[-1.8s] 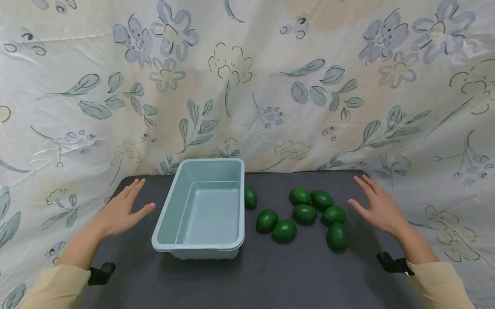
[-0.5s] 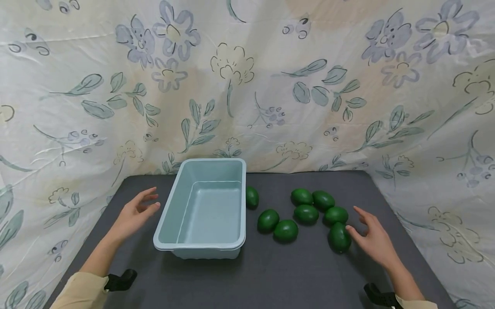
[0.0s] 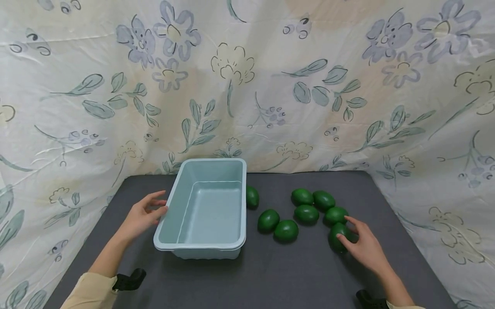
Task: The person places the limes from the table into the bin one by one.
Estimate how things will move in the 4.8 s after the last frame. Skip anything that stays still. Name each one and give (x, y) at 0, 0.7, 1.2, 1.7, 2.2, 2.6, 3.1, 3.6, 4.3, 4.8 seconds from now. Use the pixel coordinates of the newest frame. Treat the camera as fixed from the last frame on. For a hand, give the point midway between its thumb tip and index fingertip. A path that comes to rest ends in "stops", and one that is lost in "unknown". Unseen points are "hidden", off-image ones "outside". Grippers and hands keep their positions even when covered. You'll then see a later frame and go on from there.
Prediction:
green lime: (339, 238) (339, 236) (340, 232) (334, 222) (327, 211) (322, 204) (310, 196) (293, 189) (268, 182) (254, 178)
right hand: (344, 227) (338, 231) (338, 229) (333, 219) (326, 208) (320, 201) (309, 193) (291, 186) (266, 178) (252, 173)

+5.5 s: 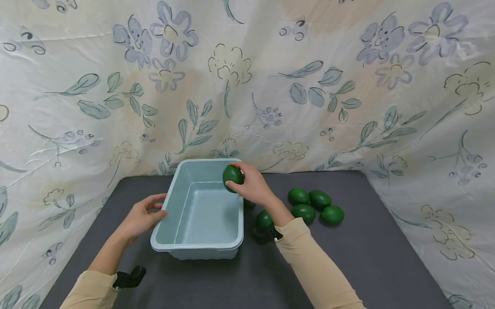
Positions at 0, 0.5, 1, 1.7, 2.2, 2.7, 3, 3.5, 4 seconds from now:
green lime: (233, 178) (219, 178) (215, 187) (206, 195) stops
right hand: (229, 173) (215, 174) (211, 175) (224, 175) (246, 181) (271, 194) (278, 204) (280, 218) (281, 227)

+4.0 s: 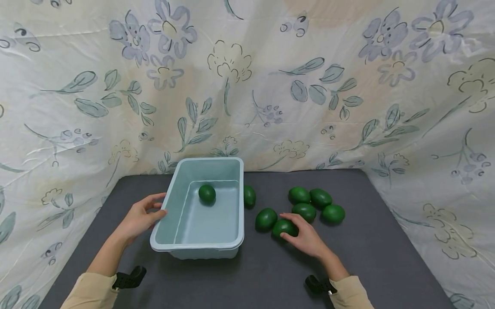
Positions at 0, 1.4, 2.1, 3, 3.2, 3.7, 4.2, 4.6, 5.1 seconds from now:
green lime: (284, 229) (283, 218) (275, 200) (253, 181) (246, 178) (232, 175) (219, 177) (212, 180) (215, 200)
right hand: (282, 226) (283, 216) (274, 197) (251, 178) (245, 175) (230, 173) (217, 174) (210, 179) (207, 176)

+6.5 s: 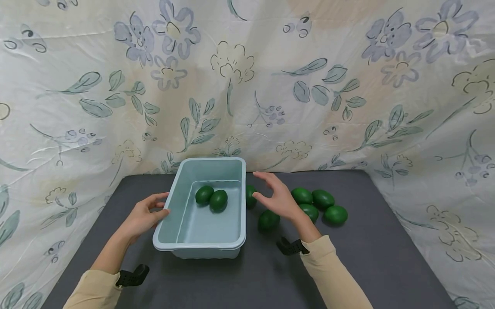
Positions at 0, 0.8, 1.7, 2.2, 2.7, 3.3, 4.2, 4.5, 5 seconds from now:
green lime: (268, 221) (268, 221) (268, 221) (269, 221) (269, 214) (269, 201) (259, 183) (254, 179) (239, 176)
right hand: (255, 185) (266, 207) (266, 217) (266, 217) (266, 210) (265, 197) (258, 180) (251, 176) (236, 173)

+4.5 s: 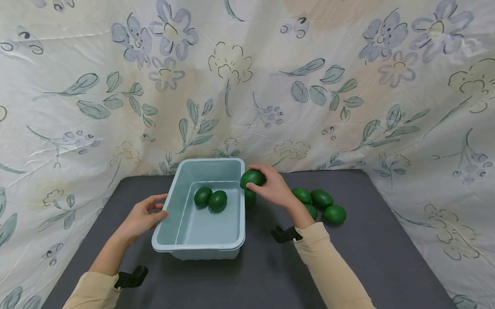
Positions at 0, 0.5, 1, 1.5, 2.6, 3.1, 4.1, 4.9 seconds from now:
green lime: (252, 179) (238, 176) (224, 178) (213, 182) (215, 199) stops
right hand: (250, 176) (234, 173) (220, 175) (208, 180) (215, 174) (231, 170) (251, 181) (250, 192)

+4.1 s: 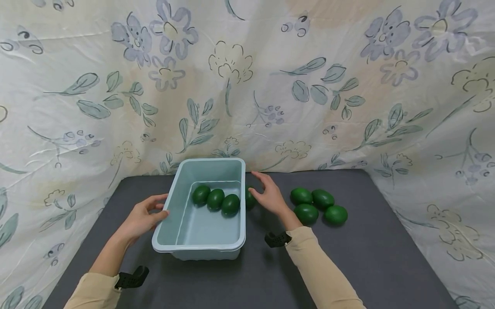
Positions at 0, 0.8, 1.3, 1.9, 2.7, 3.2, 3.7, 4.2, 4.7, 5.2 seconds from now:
green lime: (251, 198) (252, 194) (251, 195) (251, 195) (255, 191) (260, 184) (261, 178) (259, 173) (247, 171) (229, 172)
right hand: (252, 181) (250, 192) (248, 193) (248, 194) (255, 188) (259, 181) (260, 176) (258, 171) (246, 169) (229, 170)

